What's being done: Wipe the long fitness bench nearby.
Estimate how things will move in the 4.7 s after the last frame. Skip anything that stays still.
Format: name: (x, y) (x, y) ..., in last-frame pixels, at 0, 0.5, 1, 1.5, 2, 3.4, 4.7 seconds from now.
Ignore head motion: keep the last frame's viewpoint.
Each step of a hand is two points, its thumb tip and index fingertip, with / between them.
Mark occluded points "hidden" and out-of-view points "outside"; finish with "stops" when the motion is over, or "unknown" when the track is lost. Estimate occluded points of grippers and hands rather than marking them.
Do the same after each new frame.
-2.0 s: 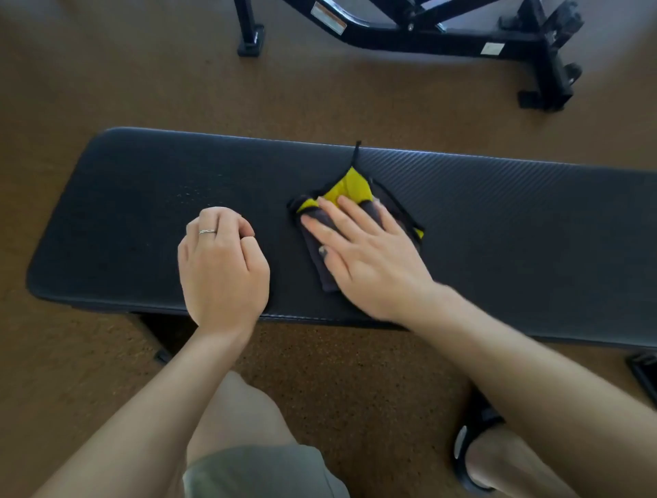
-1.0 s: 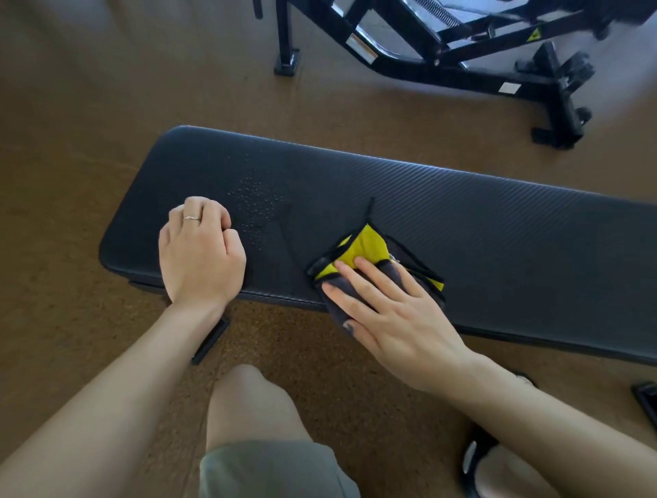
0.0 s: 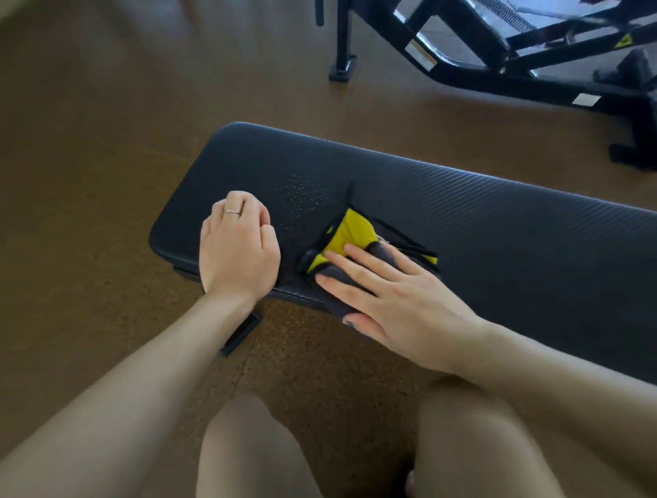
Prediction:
grey and yellow cleaning cloth: (361, 260) (321, 241) (275, 246) (275, 247) (277, 252) (189, 223) (233, 178)
left hand: (257, 225)/(265, 227) (209, 216)/(202, 202) (175, 234)/(171, 212) (156, 245)/(157, 214) (156, 245)/(156, 229) (140, 256)/(168, 245) (173, 228)/(136, 226)
right hand: (352, 311)/(330, 270) (301, 285)/(283, 252) (264, 295)/(227, 259) (283, 298)/(230, 275) (287, 298)/(241, 275) (177, 264)/(151, 241) (212, 201)/(202, 174)

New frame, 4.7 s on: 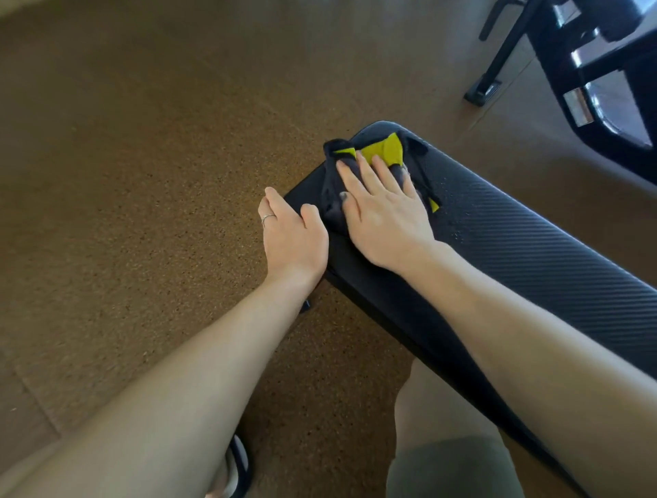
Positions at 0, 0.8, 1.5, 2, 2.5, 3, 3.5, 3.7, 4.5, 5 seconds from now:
grey and yellow cleaning cloth: (375, 180) (392, 241) (350, 178) (373, 138) (423, 151) (472, 191) (445, 239) (447, 193) (443, 240) (487, 241)
right hand: (348, 195)/(345, 163) (363, 263)/(359, 226) (331, 203)/(318, 177) (351, 123)/(353, 136) (421, 133)/(424, 143) (454, 209)/(455, 175) (412, 264)/(405, 226) (419, 208)/(409, 177) (414, 259)/(411, 222) (455, 262)/(454, 223)

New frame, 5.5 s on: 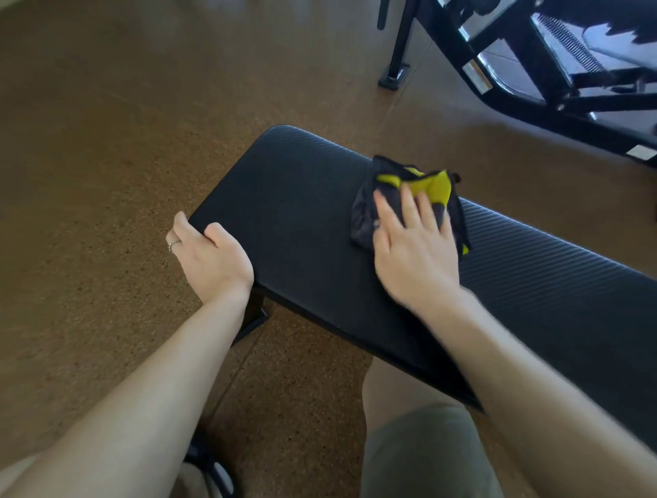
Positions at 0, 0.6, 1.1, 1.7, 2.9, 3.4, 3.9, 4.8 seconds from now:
grey and yellow cleaning cloth: (409, 205) (355, 275) (450, 218) (400, 230) (344, 245) (370, 276) (375, 169) (277, 261)
left hand: (203, 229)/(178, 214) (203, 228)/(176, 214) (203, 228)/(175, 213) (203, 228)/(178, 213) (199, 230)/(176, 210) (199, 228)/(176, 211) (197, 227)/(181, 206) (155, 243)/(187, 230)
right hand: (383, 224)/(382, 193) (323, 305)/(318, 264) (413, 226)/(417, 194) (371, 251)/(368, 218) (328, 272)/(314, 239) (352, 305)/(342, 266) (342, 157)/(350, 138) (302, 309)/(254, 284)

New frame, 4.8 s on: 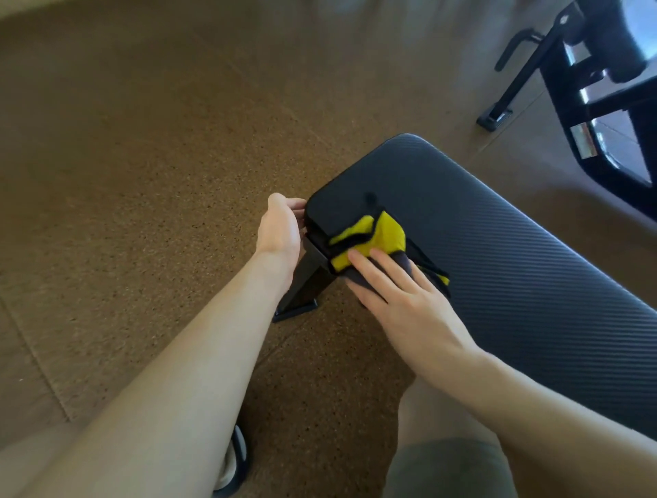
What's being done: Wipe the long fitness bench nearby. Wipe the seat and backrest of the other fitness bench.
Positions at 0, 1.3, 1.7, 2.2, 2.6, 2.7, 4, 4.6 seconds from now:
grey and yellow cleaning cloth: (383, 257) (364, 154) (438, 158) (408, 177) (357, 208) (347, 198) hidden outside
left hand: (285, 205)/(310, 203) (292, 196)/(311, 212) (304, 207)/(304, 208) (309, 203)/(333, 216) (293, 180)/(302, 199) (310, 137)/(305, 152) unknown
right hand: (391, 309)/(355, 271) (338, 156)/(348, 175) (425, 155)/(431, 142) (375, 182)/(385, 162) (340, 221)/(337, 222) (353, 170)/(339, 185) unknown

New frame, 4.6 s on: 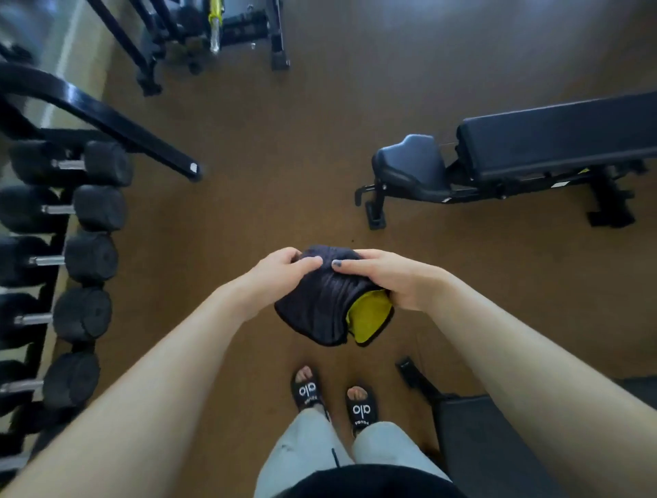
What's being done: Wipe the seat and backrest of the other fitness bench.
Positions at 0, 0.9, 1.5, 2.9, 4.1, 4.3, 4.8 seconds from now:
grey and yellow cleaning cloth: (334, 296) (443, 139) (403, 156) (407, 163) (439, 174) (429, 180) (435, 184)
left hand: (320, 252)/(314, 264) (401, 113)/(395, 106) (385, 140)/(394, 142) stops
right hand: (334, 265)/(325, 263) (449, 128)/(451, 129) (402, 149)/(404, 145) (401, 159)/(404, 149) (437, 169)/(446, 167) (430, 177)/(437, 173) (434, 180)/(447, 181)

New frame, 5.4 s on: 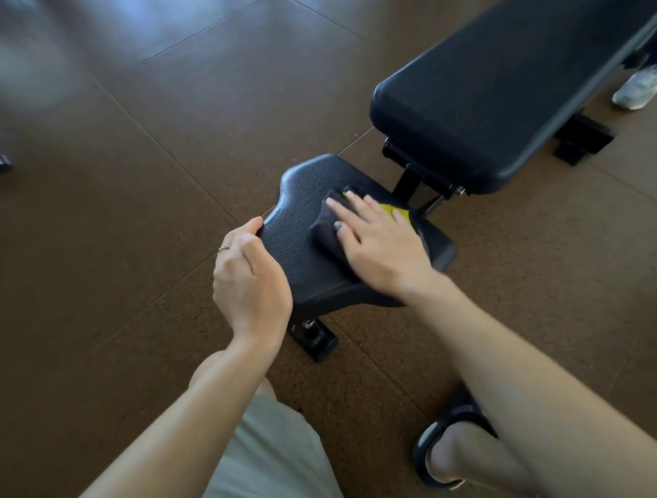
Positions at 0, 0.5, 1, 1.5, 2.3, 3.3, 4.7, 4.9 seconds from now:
grey and yellow cleaning cloth: (357, 226) (292, 215) (284, 208) (341, 175) (399, 220) (276, 216) (308, 230) (333, 200)
left hand: (238, 241)/(257, 212) (234, 237)/(249, 209) (230, 233)/(241, 207) (234, 238)/(255, 213) (234, 241)/(259, 217) (213, 247)/(217, 220) (249, 218)/(267, 209) (271, 222)/(271, 221)
right hand: (342, 221)/(332, 195) (280, 227)/(254, 203) (272, 215)/(252, 209) (337, 173)/(341, 160) (395, 209)/(397, 190) (248, 238)/(240, 245) (304, 242)/(291, 218) (321, 204)/(318, 181)

